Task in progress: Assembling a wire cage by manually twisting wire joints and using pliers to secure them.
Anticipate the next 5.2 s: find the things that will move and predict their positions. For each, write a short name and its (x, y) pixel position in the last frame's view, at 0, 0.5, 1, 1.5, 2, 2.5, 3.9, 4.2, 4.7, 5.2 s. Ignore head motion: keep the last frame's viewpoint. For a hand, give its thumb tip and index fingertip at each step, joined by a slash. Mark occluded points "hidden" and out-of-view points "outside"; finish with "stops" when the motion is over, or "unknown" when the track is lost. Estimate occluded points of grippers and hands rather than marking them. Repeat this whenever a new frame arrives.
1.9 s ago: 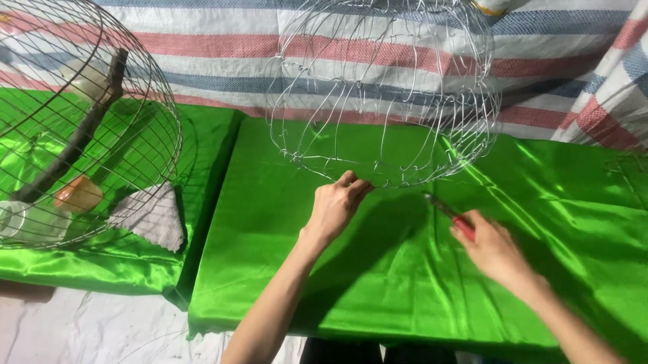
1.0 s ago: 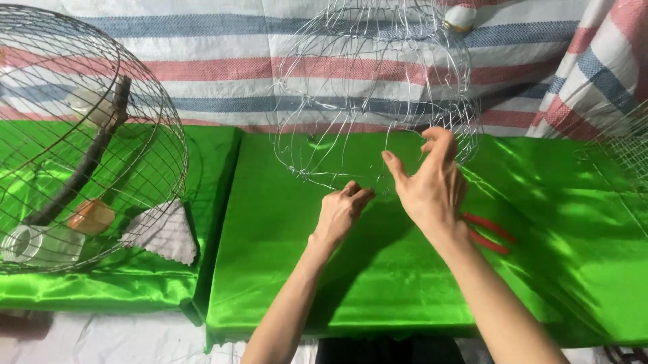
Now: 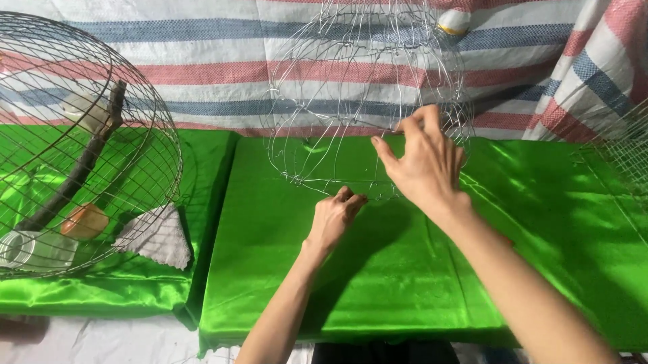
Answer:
silver wire cage frame: (369, 96) (368, 99) (367, 99) (368, 99) (369, 99) (367, 99) (381, 122) (382, 121) (378, 114) (380, 115)
left hand: (362, 201)/(365, 200) (362, 202)/(363, 201) (363, 201)/(362, 201) (360, 200)/(361, 200) (360, 199)/(360, 201) (359, 203)/(359, 202) (381, 182)/(385, 183) (384, 184)/(388, 185) (375, 183)/(377, 183) (388, 174)/(381, 183)
right hand: (377, 143)/(402, 135) (382, 145)/(389, 144) (385, 142)/(387, 139) (380, 140)/(383, 143) (382, 139)/(379, 138) (440, 128)/(423, 107) (412, 186)/(408, 181) (422, 193)/(424, 173) (391, 195)/(394, 180) (387, 196)/(385, 192)

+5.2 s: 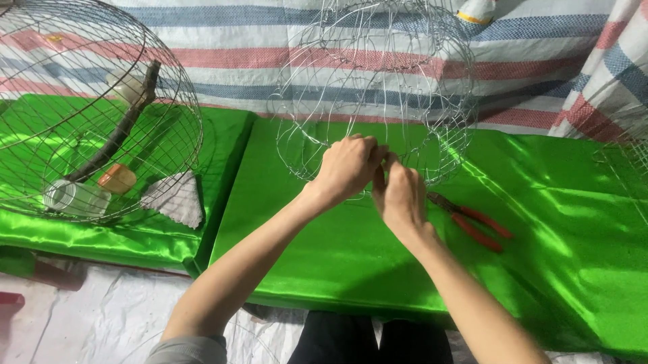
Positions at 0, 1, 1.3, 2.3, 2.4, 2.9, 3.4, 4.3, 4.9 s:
red-handled pliers: (468, 217) (468, 217) (467, 218) (512, 235) (486, 232) (489, 202) (432, 173) (424, 178) (421, 176)
left hand: (379, 150)/(373, 160) (370, 158)/(374, 161) (370, 153)/(375, 155) (368, 152)/(376, 154) (369, 155)/(376, 155) (374, 164)/(378, 157) stops
right hand: (376, 170)/(375, 168) (483, 250)/(497, 226) (489, 251)/(493, 227) (525, 267)/(493, 228) (494, 255)/(468, 224) (476, 218)/(456, 199) (424, 197)/(444, 170) (404, 200)/(438, 177) (395, 193)/(439, 170)

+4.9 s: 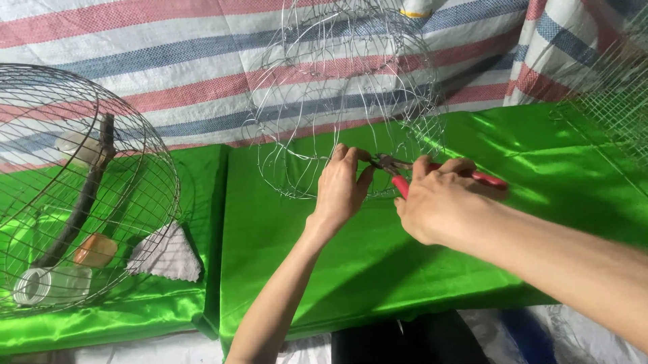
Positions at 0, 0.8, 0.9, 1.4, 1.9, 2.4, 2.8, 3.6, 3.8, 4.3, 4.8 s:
silver wire cage frame: (348, 99) (351, 98) (352, 99) (352, 95) (355, 91) (353, 87) (348, 87) (347, 82) stops
red-handled pliers: (420, 173) (425, 169) (425, 168) (468, 188) (483, 204) (505, 200) stops
left hand: (367, 170)/(367, 161) (369, 170)/(370, 155) (369, 170)/(372, 156) (363, 165)/(367, 161) (368, 154)/(367, 148) (367, 145)/(366, 141) (366, 142)/(367, 141) (366, 127)/(365, 129) (365, 125)/(366, 126) (367, 124)/(369, 129) (371, 123)/(370, 127)
right hand: (400, 195)/(434, 163) (427, 195)/(449, 164) (425, 196)/(444, 167) (476, 207)/(479, 198) (490, 216)/(487, 194) (369, 208)/(376, 186) (358, 189)/(366, 176) (356, 185)/(358, 165) (360, 179)/(360, 162) (359, 179)/(364, 154) (361, 180)/(361, 161)

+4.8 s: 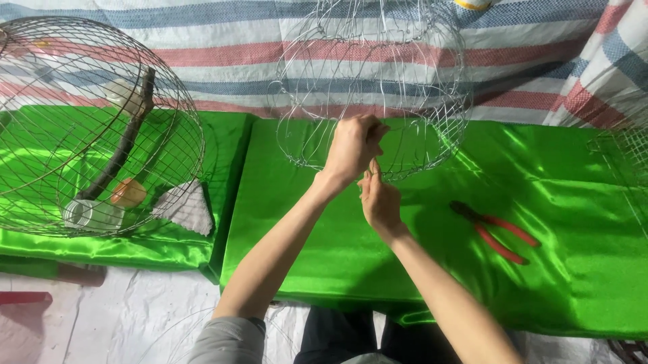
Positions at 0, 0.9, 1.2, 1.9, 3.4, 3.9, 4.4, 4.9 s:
red-handled pliers: (491, 229) (491, 229) (491, 229) (491, 229) (491, 229) (489, 224) (484, 224) (450, 229)
left hand: (383, 129)/(382, 132) (368, 140)/(375, 137) (369, 145)/(375, 143) (371, 153)/(375, 150) (383, 136)/(385, 137) (372, 131)/(379, 143) (372, 138)/(380, 148) (373, 143)/(380, 152)
right hand: (367, 176)/(372, 159) (405, 145)/(397, 125) (403, 150)/(394, 136) (388, 155)/(383, 153) (375, 157)/(384, 146) (482, 237)/(512, 228) (496, 250)/(497, 222) (451, 247)/(424, 230)

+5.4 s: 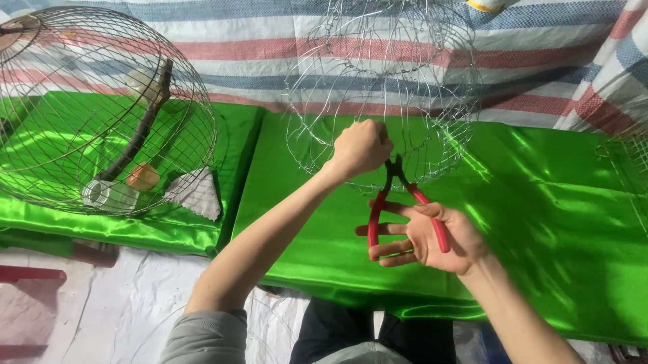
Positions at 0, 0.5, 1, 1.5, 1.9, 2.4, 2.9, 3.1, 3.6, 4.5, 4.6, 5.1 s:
red-handled pliers: (401, 201) (395, 195) (401, 192) (396, 194) (397, 195) (400, 195) (404, 196) (405, 195) (406, 196) (421, 202) (417, 198) (422, 220)
right hand: (415, 206)/(379, 202) (412, 192)/(370, 205) (417, 186)/(371, 197) (413, 188)/(367, 203) (410, 188)/(366, 202) (414, 189)/(372, 205) (419, 192)/(385, 204) (418, 191)/(388, 202) (417, 193)/(388, 204) (428, 206)/(399, 208) (426, 203)/(394, 203) (425, 236)/(389, 227)

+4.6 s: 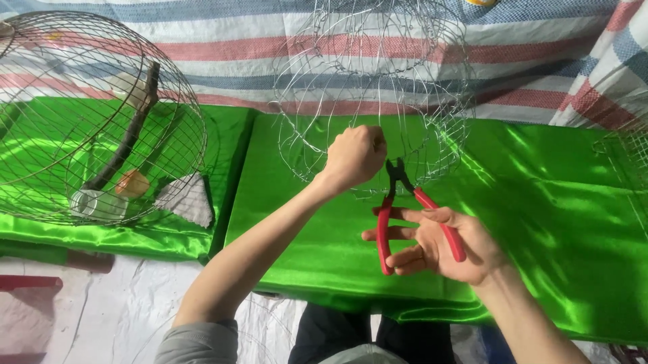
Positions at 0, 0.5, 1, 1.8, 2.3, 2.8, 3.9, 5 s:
silver wire cage frame: (374, 87) (376, 87) (374, 94) (374, 95) (372, 95) (371, 76) (370, 71) (374, 77)
red-handled pliers: (408, 207) (414, 229) (496, 225) stops
left hand: (375, 142)/(380, 149) (365, 142)/(383, 139) (367, 149)/(381, 132) (351, 188)/(363, 171) (364, 208)/(364, 193) (361, 183)/(366, 176) (354, 176)/(350, 172) (360, 182)/(358, 176)
right hand: (418, 212)/(386, 211) (418, 245)/(382, 235) (494, 230)/(509, 238) (382, 222)/(388, 201) (377, 201)/(370, 191) (384, 169)/(375, 166) (378, 165)/(370, 161) (367, 181)/(373, 174)

